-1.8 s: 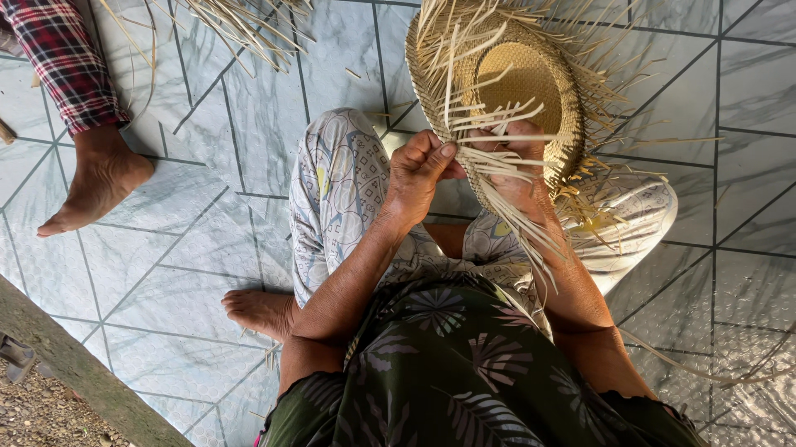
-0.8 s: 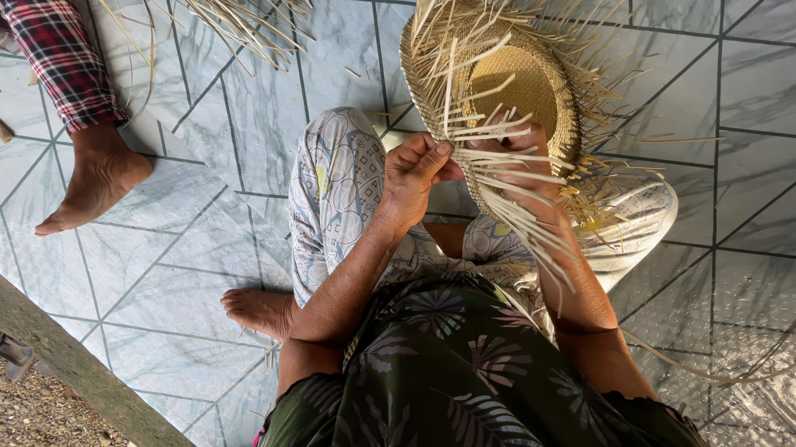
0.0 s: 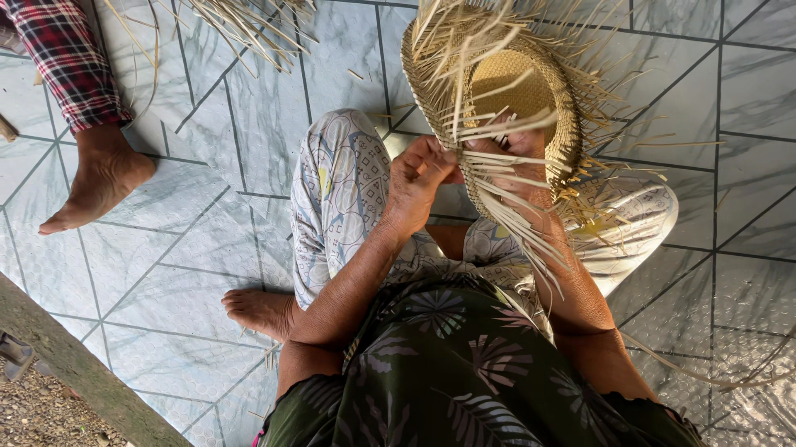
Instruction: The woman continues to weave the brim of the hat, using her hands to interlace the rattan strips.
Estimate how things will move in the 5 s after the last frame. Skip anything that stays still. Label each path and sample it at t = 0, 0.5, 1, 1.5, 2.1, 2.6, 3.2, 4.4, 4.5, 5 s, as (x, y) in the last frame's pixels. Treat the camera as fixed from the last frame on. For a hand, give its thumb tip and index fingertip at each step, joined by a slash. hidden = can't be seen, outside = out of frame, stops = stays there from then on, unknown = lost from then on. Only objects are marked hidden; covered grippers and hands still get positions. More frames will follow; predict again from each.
left hand: (452, 153)/(443, 160) (458, 159)/(426, 120) (424, 130)/(418, 159) (435, 137)/(436, 145) (439, 142)/(435, 159) (441, 140)/(438, 167) (448, 144)/(453, 158) (451, 148)/(453, 169) (450, 148)/(453, 167) (445, 144)/(450, 165)
right hand: (454, 139)/(465, 141) (442, 137)/(458, 137) (461, 153)/(465, 151) (434, 143)/(445, 141) (452, 149)/(453, 157) (443, 144)/(453, 139) (486, 166)/(484, 147) (466, 161)/(473, 153) (458, 163)/(470, 153) (478, 149)/(475, 146)

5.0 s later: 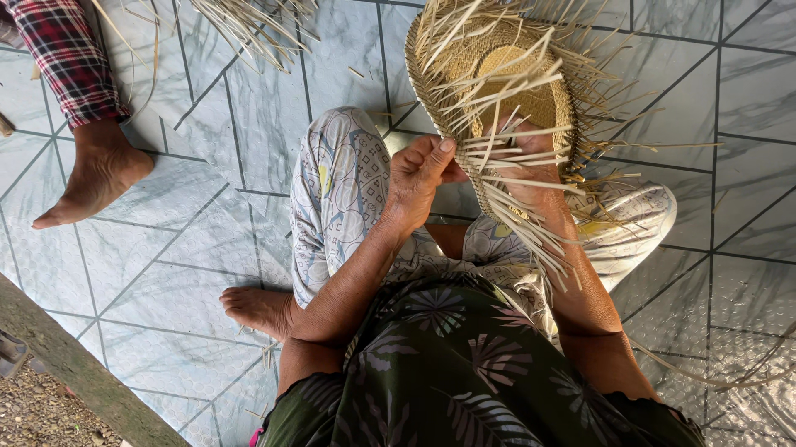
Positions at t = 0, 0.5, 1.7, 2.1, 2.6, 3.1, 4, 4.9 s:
partly woven straw hat: (493, 97) (495, 97) (491, 98) (493, 97) (491, 95) (491, 96) (488, 94) (526, 90)
left hand: (446, 143)/(451, 164) (447, 141)/(449, 159) (445, 141)/(444, 167) (447, 139)/(449, 165) (443, 137)/(445, 166) (449, 139)/(449, 168) (444, 137)/(445, 162) (465, 159)/(463, 137)
right hand: (480, 148)/(477, 145) (468, 146)/(471, 146) (486, 143)/(481, 141) (459, 142)/(463, 140) (465, 149)/(461, 148) (450, 154)/(455, 150) (446, 161)/(448, 151) (480, 147)/(483, 134)

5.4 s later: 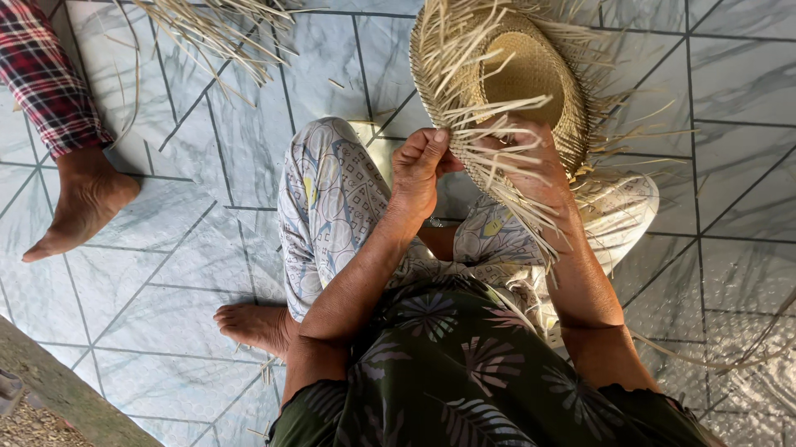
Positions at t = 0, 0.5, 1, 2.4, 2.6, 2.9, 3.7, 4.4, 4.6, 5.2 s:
partly woven straw hat: (501, 94) (502, 94) (496, 94) (490, 96) (492, 95) (490, 94) stops
left hand: (441, 135)/(447, 145) (448, 141)/(448, 149) (443, 141)/(445, 154) (438, 140)/(430, 169) (439, 138)/(436, 163) (439, 140)/(437, 163) (438, 139)/(437, 161) (431, 135)/(427, 163) (434, 139)/(432, 159) (439, 155)/(440, 168)
right hand: (472, 150)/(477, 129) (468, 134)/(472, 139) (464, 158)/(464, 145) (461, 144)/(472, 143) (455, 146)/(464, 139) (455, 145)/(457, 143) (448, 137)/(450, 141) (451, 143)/(457, 142) (461, 135)/(463, 134) (464, 158)/(472, 143)

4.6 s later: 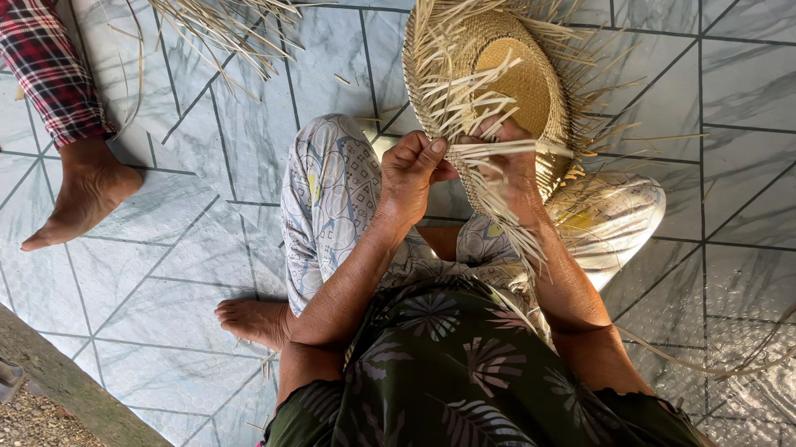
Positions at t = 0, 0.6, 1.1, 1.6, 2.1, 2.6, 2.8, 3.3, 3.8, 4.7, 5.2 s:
left hand: (439, 141)/(436, 162) (442, 158)/(443, 170) (447, 147)/(446, 166) (447, 145)/(449, 167) (439, 142)/(441, 168) (446, 148)/(448, 169) (436, 140)/(439, 162) (434, 140)/(442, 156) (445, 142)/(446, 164) (456, 172)/(456, 192) (439, 151)/(450, 172)
right hand: (466, 139)/(468, 137) (468, 161)/(477, 146) (463, 158)/(473, 145) (465, 139)/(472, 127) (458, 148)/(465, 144) (473, 141)/(485, 129) (469, 144)/(472, 134) (456, 156)/(463, 146) (453, 155)/(459, 144) (512, 109)/(514, 107) (481, 171)/(472, 152)

